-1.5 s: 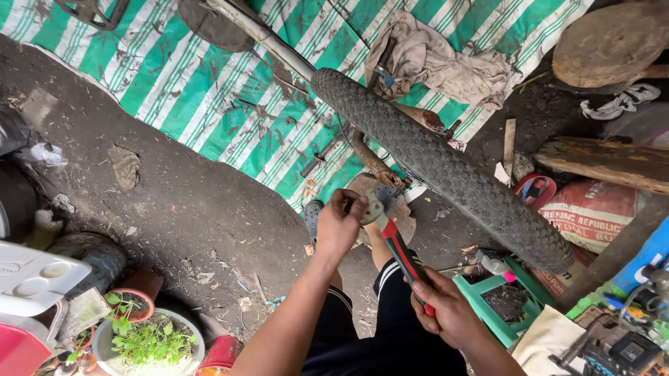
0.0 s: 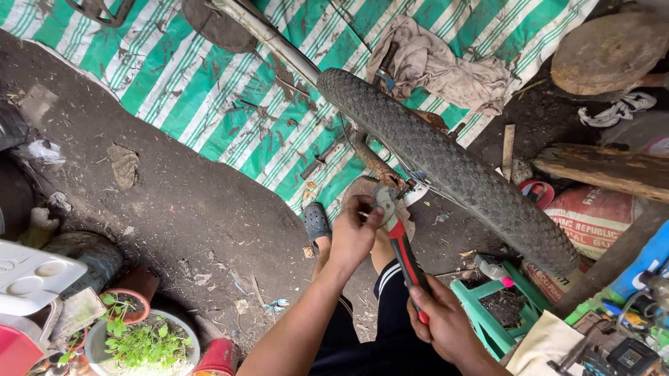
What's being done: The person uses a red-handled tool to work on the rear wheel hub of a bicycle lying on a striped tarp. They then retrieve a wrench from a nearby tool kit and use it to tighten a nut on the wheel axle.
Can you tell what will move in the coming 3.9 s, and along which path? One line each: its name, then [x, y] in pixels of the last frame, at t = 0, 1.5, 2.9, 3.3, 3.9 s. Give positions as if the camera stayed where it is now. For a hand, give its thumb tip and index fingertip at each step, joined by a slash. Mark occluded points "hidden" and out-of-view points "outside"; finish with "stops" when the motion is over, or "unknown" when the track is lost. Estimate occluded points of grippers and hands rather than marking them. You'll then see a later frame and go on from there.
red-and-black-handled adjustable wrench: [402, 249] [396, 250] [403, 231] [395, 230] [369, 259]
left hand: [379, 209]/[376, 204] [359, 195]/[349, 194] [361, 215]/[359, 209] [359, 210]/[359, 206] [337, 223]/[331, 213]

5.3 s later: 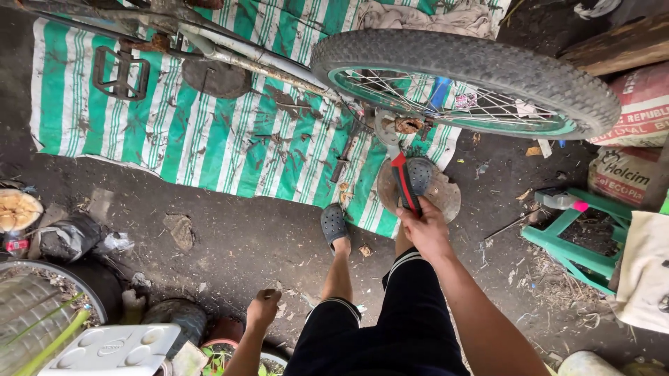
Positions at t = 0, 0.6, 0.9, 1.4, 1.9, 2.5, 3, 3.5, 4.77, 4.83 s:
red-and-black-handled adjustable wrench: [400, 169] [387, 197] [427, 213] [420, 196] [416, 183] [425, 190] [406, 181] [412, 182] [466, 371] [464, 350]
left hand: [279, 291]/[275, 291] [284, 280]/[281, 276] [273, 290]/[269, 287] [279, 290]/[275, 286] [281, 296]/[276, 292] [284, 295]/[279, 291] [288, 290]/[283, 287] [288, 287]/[282, 283] [298, 281]/[291, 272] [301, 293]/[289, 273]
right hand: [399, 211]/[400, 207] [395, 233]/[394, 221] [412, 218]/[412, 218] [405, 207]/[405, 207] [399, 202]/[399, 197] [407, 200]/[407, 197] [400, 208]/[399, 200] [399, 199]/[401, 200] [462, 363]/outside [460, 357]/[456, 375]

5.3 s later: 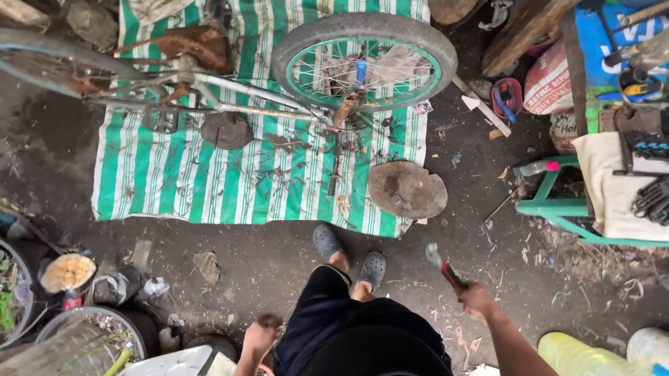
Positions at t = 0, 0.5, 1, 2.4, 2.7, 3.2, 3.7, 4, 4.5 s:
red-and-black-handled adjustable wrench: [450, 276] [458, 350] [385, 317] [330, 149] [366, 221] [337, 229] [351, 214] [365, 201] [419, 201]
rusty bicycle: [277, 78] [277, 78] [277, 78] [277, 78] [280, 97] [294, 103] [294, 85] [292, 61] [293, 62]
left hand: [278, 329]/[285, 321] [246, 326]/[248, 326] [164, 326]/[170, 326] [222, 138]/[221, 133] [291, 64]/[294, 45] [277, 84]/[281, 63] [261, 50]/[281, 30] [296, 29]/[311, 1] [351, 40]/[350, 9]
right hand: [457, 293]/[454, 289] [456, 360]/[463, 366] [385, 335]/[390, 343] [336, 167]/[335, 173] [360, 220]/[366, 225] [334, 235]/[326, 249] [343, 227]/[344, 232] [357, 213]/[357, 221] [421, 209]/[420, 217]

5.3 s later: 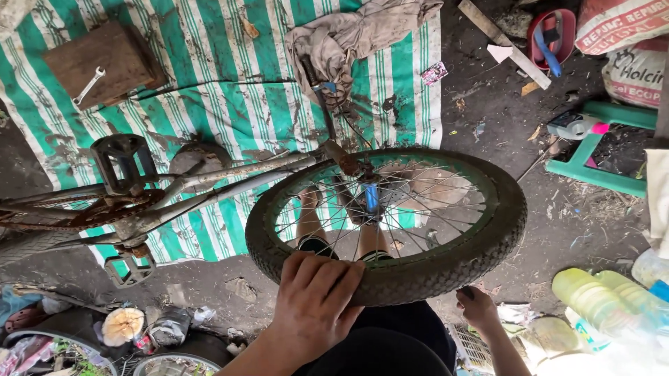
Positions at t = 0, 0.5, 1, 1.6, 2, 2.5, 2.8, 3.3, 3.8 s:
red-and-black-handled adjustable wrench: [466, 292] [469, 292] [468, 293] [465, 295] [467, 293] [466, 292] [464, 291] [460, 290] [469, 271]
rusty bicycle: [277, 188] [281, 186] [280, 185] [281, 186] [281, 185] [282, 185] [282, 185] [281, 187] [267, 240]
left hand: [370, 294]/[362, 267] [375, 292]/[368, 266] [377, 294]/[370, 264] [380, 296]/[373, 264] [384, 297]/[377, 263] [388, 299]/[382, 263] [390, 298]/[380, 259] [393, 297]/[385, 260] [345, 343]/[359, 338]
right hand: [460, 294]/[456, 297] [465, 299]/[466, 296] [463, 299]/[462, 298] [461, 301]/[461, 296] [464, 298]/[463, 294] [462, 299]/[461, 299] [460, 301]/[459, 302] [459, 300]/[456, 300] [481, 292]/[479, 298]

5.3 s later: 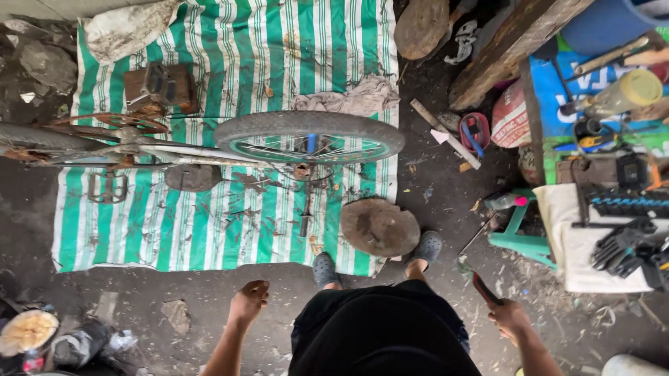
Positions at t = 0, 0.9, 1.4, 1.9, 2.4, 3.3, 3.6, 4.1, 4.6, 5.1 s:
red-and-black-handled adjustable wrench: [483, 288] [526, 257] [487, 274] [518, 289] [509, 284] [491, 278] [457, 253] [435, 231] [477, 245] [514, 224]
left hand: [266, 283]/[268, 284] [316, 136]/[301, 109] [227, 139]/[213, 129] [291, 139]/[266, 99] [292, 136]/[267, 102] [281, 244]/[281, 253] [280, 287]/[282, 295] [292, 273]/[299, 281] [288, 256]/[291, 263] [332, 248]/[328, 255]
right hand: [490, 306]/[488, 305] [539, 268]/[537, 276] [504, 291]/[503, 298] [529, 303]/[529, 309] [520, 296]/[519, 301] [498, 286]/[501, 295] [462, 259]/[467, 267] [435, 232]/[440, 239] [481, 249]/[486, 257] [532, 227]/[536, 229]

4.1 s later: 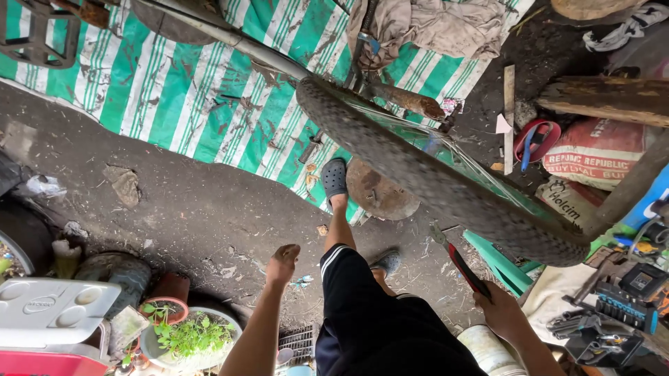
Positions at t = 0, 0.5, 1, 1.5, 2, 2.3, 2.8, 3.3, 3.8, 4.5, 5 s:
red-and-black-handled adjustable wrench: [461, 265] [483, 286] [513, 266] [537, 263] [525, 267] [539, 279] [587, 297] [622, 263] [627, 251] stops
left hand: [297, 244]/[297, 245] [304, 233]/[299, 232] [365, 262]/[352, 255] [416, 305]/[395, 300] [440, 302]/[416, 291] [440, 290]/[420, 281] [542, 266]/[518, 250] [497, 266]/[472, 255] [521, 255]/[483, 259] [508, 254]/[485, 252] [500, 246]/[482, 232]
right hand: [476, 293]/[473, 297] [498, 315]/[495, 319] [538, 295]/[536, 292] [562, 290]/[559, 295] [550, 291]/[547, 300] [570, 312]/[564, 314] [622, 343]/[609, 341] [655, 297]/[639, 292] [540, 301]/[532, 293] [540, 305]/[528, 301] [613, 353]/[604, 348]

